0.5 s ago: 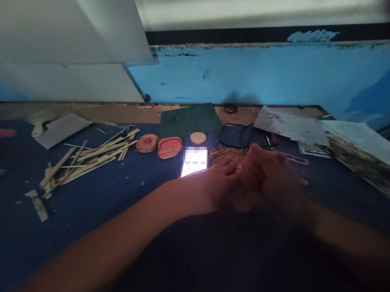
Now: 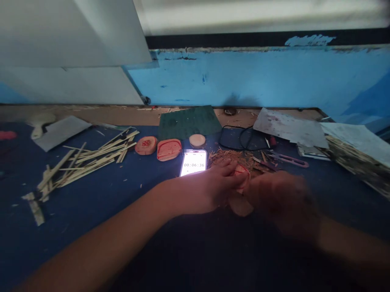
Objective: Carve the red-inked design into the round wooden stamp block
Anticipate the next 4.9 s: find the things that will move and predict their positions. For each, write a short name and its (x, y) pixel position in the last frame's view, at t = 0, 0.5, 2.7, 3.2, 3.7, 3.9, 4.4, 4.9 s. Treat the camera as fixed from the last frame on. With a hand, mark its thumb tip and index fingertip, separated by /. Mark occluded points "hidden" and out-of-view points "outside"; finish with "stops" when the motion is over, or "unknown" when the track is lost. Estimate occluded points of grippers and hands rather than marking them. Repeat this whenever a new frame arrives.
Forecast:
round wooden stamp block with red design: (240, 178) (237, 176) (236, 179) (232, 180) (237, 178) (240, 179) (242, 172) (239, 166)
left hand: (234, 200)/(252, 186) (236, 202)/(253, 190) (234, 196)/(246, 186) (238, 195)/(248, 187) (240, 192)/(251, 179) (243, 192)/(252, 180) (242, 180)/(239, 175) (243, 169)/(236, 172)
right hand: (273, 180)/(276, 216) (245, 154)/(258, 195) (273, 186)/(278, 218) (259, 143)/(274, 180) (283, 182)/(287, 223) (305, 145)/(307, 195) (274, 153)/(291, 173) (252, 160)/(252, 158)

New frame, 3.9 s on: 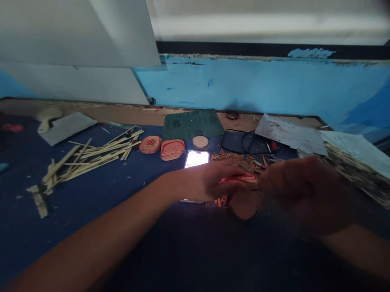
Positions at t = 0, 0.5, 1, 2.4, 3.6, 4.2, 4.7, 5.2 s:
round wooden stamp block with red design: (241, 181) (244, 174) (241, 168) (245, 171) (238, 195) (235, 188) stops
wooden-handled carving tool: hidden hidden hidden hidden (276, 181) (284, 184) (290, 172) (289, 172)
left hand: (244, 194)/(253, 182) (244, 182)/(241, 177) (245, 171)/(238, 174) (249, 167)/(242, 176) (244, 221)/(251, 191) (236, 207)/(251, 181) (235, 206)/(256, 187) (234, 205)/(251, 189)
right hand: (305, 150)/(306, 198) (276, 156)/(291, 176) (254, 162)/(255, 161) (254, 161)/(255, 160) (276, 145)/(268, 180) (253, 193)/(260, 215) (269, 156)/(289, 191) (257, 158)/(281, 193)

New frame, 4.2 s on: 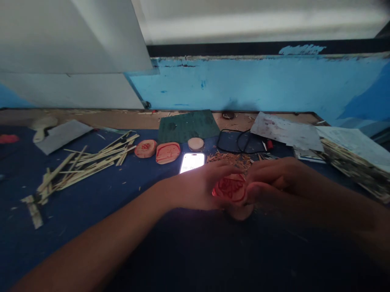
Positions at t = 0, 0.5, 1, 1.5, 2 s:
wooden-handled carving tool: (275, 183) (281, 171) (280, 171) hidden hidden
left hand: (231, 208)/(246, 180) (231, 207)/(251, 187) (230, 206)/(247, 189) (229, 206)/(242, 195) (232, 206)/(243, 194)
right hand: (245, 194)/(253, 216) (259, 155)/(282, 189) (248, 158)/(275, 192) (250, 160)/(275, 197) (243, 165)/(270, 204)

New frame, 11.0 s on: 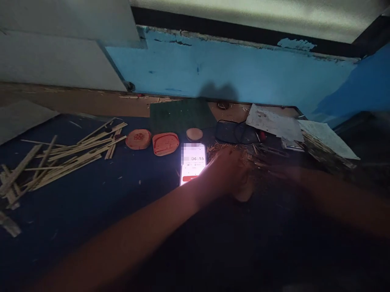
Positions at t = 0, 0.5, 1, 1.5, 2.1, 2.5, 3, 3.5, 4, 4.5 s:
round wooden stamp block with red design: (236, 172) (236, 175) (230, 176) stops
light wooden-handled carving tool: hidden (258, 163) (272, 154) (268, 161) hidden hidden hidden hidden (280, 162) hidden
left hand: (247, 169)/(244, 167) (242, 197)/(247, 172) (238, 193)/(240, 169) (234, 189)/(242, 170) stops

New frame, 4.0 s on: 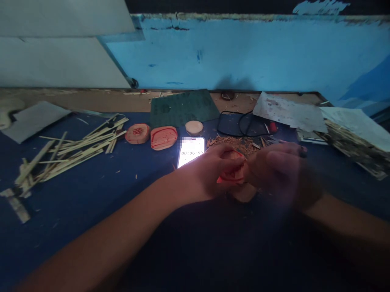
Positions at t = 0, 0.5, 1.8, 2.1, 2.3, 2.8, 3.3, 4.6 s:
light wooden-handled carving tool: (291, 154) hidden hidden (295, 153) (294, 157) (292, 169) hidden hidden
right hand: (257, 156)/(280, 189) (266, 138)/(294, 175) unknown

